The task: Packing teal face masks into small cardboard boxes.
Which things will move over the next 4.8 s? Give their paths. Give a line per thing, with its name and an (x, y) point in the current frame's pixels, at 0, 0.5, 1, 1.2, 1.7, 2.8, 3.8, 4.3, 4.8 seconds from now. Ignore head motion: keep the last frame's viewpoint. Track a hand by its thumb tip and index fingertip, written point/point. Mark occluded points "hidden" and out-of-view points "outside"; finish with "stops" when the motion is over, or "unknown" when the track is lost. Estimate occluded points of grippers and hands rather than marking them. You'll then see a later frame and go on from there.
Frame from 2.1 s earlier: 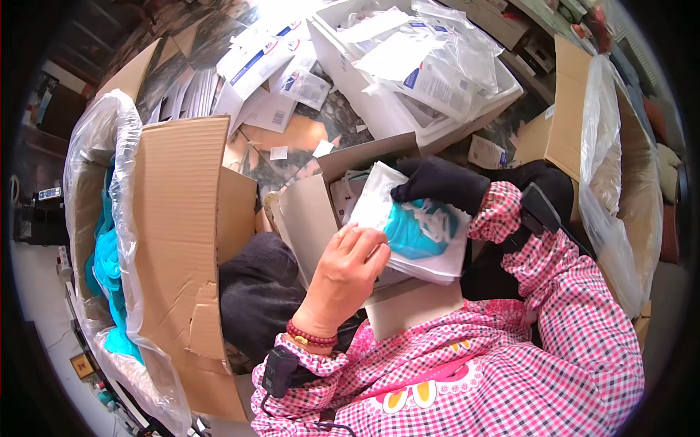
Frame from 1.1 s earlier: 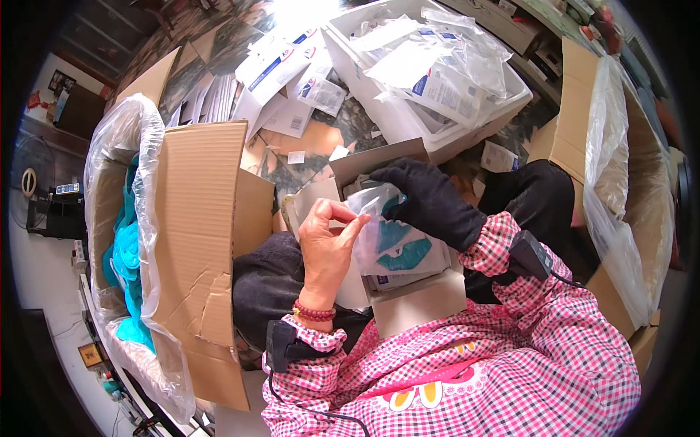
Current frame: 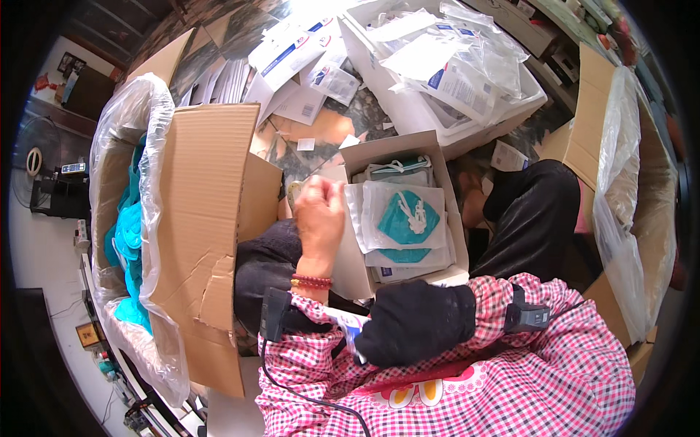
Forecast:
bunch of clear plastic mask wrappers: (400, 219) (402, 239) (409, 240) (407, 249) (407, 240) (408, 211) (413, 241) (410, 242) (407, 234)
stack of teal face masks: (408, 217) (410, 239) (415, 247) (413, 255) (412, 243) (411, 207) (413, 246) (406, 245) (414, 234)
left hand: (340, 187)/(331, 192) (376, 208)/(370, 193) (374, 215)/(373, 205) (375, 217)/(374, 215) (389, 211)/(377, 214) (377, 199)/(373, 214) (374, 214)/(374, 202) (391, 198)/(383, 202) (365, 189)/(363, 196)
right hand: (379, 351)/(374, 339) (402, 222)/(401, 214) (401, 221)/(400, 210) (399, 231)/(397, 219) (402, 219)/(397, 206) (391, 261)/(394, 256) (406, 214)/(402, 201) (395, 210)/(394, 189) (379, 294)/(380, 289)

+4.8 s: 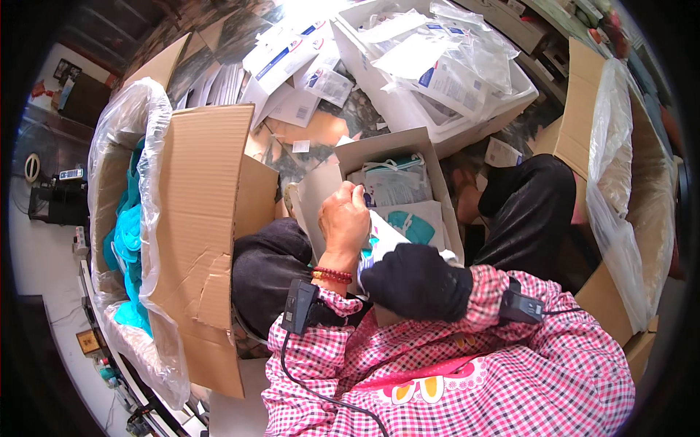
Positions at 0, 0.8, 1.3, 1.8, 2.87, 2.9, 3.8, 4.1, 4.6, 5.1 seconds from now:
bunch of clear plastic mask wrappers: (402, 229) (421, 256) (412, 242) (415, 251) (436, 249) (437, 248) (416, 203) (427, 202) (428, 222) (420, 235)
stack of teal face masks: (409, 228) (427, 260) (417, 247) (411, 253) (438, 250) (439, 249) (418, 212) (428, 209) (436, 232) (431, 238)
left hand: (360, 187)/(358, 193) (380, 212)/(378, 206) (377, 196)/(377, 193) (392, 196)/(387, 203) (411, 210)/(406, 194) (414, 212)/(407, 196) (393, 194)/(367, 182) (376, 187)/(387, 184) (410, 218)/(417, 193) (392, 210)/(397, 188)
right hand: (376, 288)/(377, 283) (408, 231)/(406, 219) (406, 217)/(409, 205) (401, 215)/(398, 204) (427, 208)/(433, 198) (427, 206)/(432, 197) (456, 186)/(456, 153) (468, 180)/(463, 168) (469, 186)/(467, 175) (465, 186)/(465, 182)

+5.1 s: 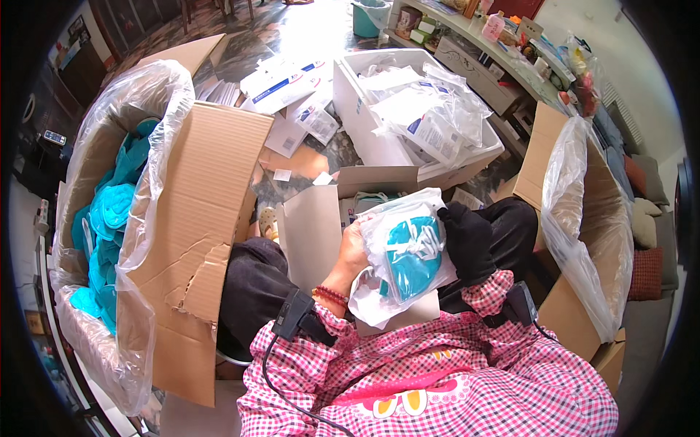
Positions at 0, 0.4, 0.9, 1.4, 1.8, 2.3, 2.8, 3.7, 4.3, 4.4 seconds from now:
bunch of clear plastic mask wrappers: (401, 253) (437, 245) (420, 249) (425, 244) (428, 232) (422, 237) (451, 216) (469, 188) (444, 225) (446, 225)
stack of teal face masks: (411, 257) (437, 247) (422, 253) (422, 252) (432, 238) (422, 243) (450, 221) (373, 234) (355, 219) (355, 219)
left hand: (380, 229)/(385, 212) (375, 229)/(379, 224) (388, 229)/(385, 223) (377, 231)/(363, 234) (397, 247)/(401, 230) (411, 244)/(408, 224) (378, 233)/(363, 227) (376, 243)/(368, 233) (412, 235)/(405, 215) (408, 232)/(400, 212)
right hand: (443, 215)/(442, 211) (484, 213)/(482, 201) (454, 214)/(453, 204) (459, 213)/(459, 202) (467, 204)/(467, 200) (458, 210)/(459, 205) (498, 192)/(499, 190) (523, 188)/(523, 173) (501, 202)/(496, 190) (502, 201)/(497, 189)

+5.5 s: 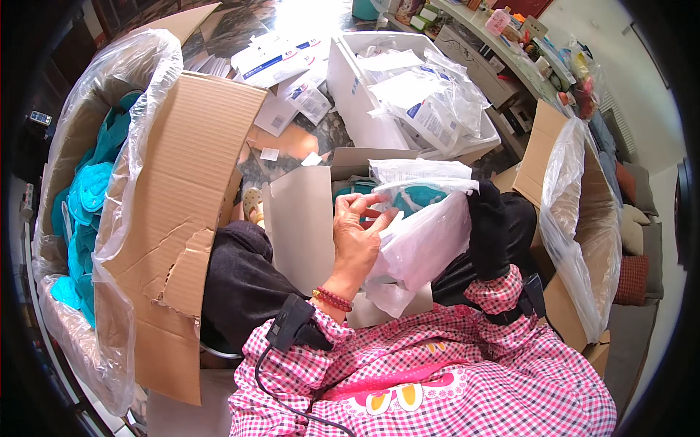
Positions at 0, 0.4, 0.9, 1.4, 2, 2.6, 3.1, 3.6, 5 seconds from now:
bunch of clear plastic mask wrappers: (422, 227) (420, 232) (470, 98) (423, 91) (441, 107) (450, 99) (458, 102) stops
stack of teal face masks: (350, 199) (388, 207) (375, 221) (367, 216) (367, 216) (367, 216) (367, 216) (373, 224) (412, 224)
left hand: (394, 212)/(387, 204) (399, 224)/(398, 215) (377, 244)/(361, 225) (382, 252)/(370, 229) (384, 267)/(370, 252) (385, 270)/(376, 266) (368, 252)/(357, 245) (380, 234)/(369, 231) (341, 206)/(340, 194)
right hand: (470, 201)/(470, 182) (458, 203)/(463, 180) (502, 98)/(521, 84) (416, 143)/(413, 105) (407, 156)/(400, 142) (423, 127)/(425, 125) (396, 234)/(400, 222) (395, 228)/(401, 208) (418, 230)/(423, 221)

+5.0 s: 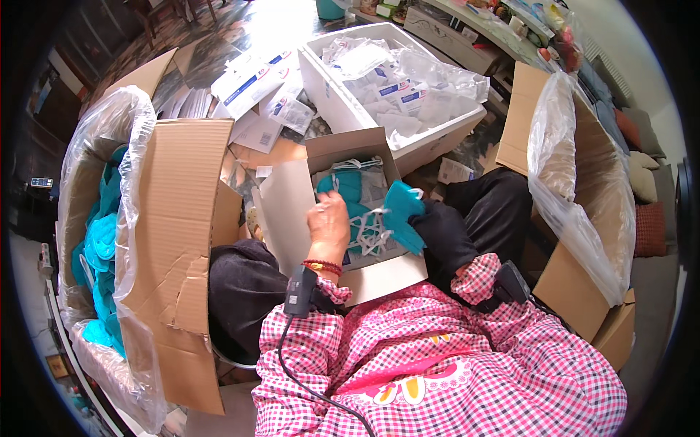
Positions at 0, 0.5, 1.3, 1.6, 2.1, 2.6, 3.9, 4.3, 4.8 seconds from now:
stack of teal face masks: (400, 215) (403, 227) (411, 212) (393, 205) (401, 211) (398, 203) (366, 200) (382, 203) (421, 184)
left hand: (331, 211)/(328, 199) (339, 208)/(323, 188) (345, 197)/(328, 182) (376, 207)/(370, 202) (392, 214)/(387, 203) (399, 219)/(385, 206) (359, 186)/(354, 179) (383, 204)/(377, 187) (363, 223)/(366, 215)
right hand: (407, 221)/(412, 210) (414, 227)/(416, 215) (422, 216)/(422, 199) (417, 211)/(416, 194) (411, 205)/(410, 190) (409, 206)/(405, 191) (406, 206)/(408, 181) (405, 205)/(406, 189) (422, 188)/(421, 186)

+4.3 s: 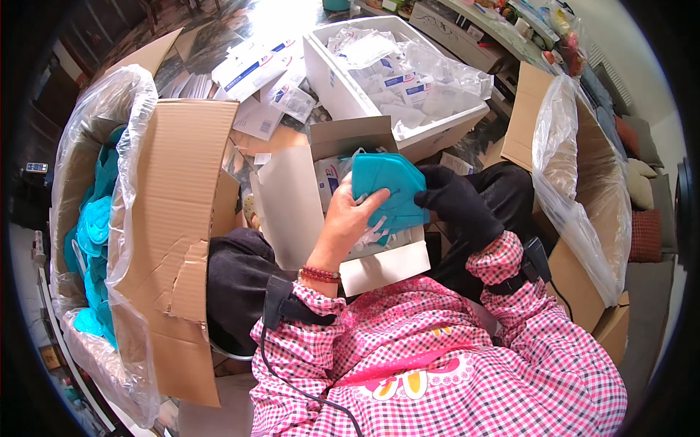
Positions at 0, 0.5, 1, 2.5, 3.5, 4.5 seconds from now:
stack of teal face masks: (388, 191) (427, 174) (469, 144) (405, 190) (418, 200) (513, 168)
left hand: (390, 192)/(384, 175) (367, 212)/(370, 204) (369, 195)/(350, 192) (394, 194)/(388, 186) (390, 213)/(391, 189) (373, 222)/(369, 236)
right hand: (411, 195)/(411, 179) (428, 179)/(427, 177) (456, 158)/(453, 151) (414, 178)/(405, 174) (418, 206)/(417, 193) (521, 151)/(500, 152)

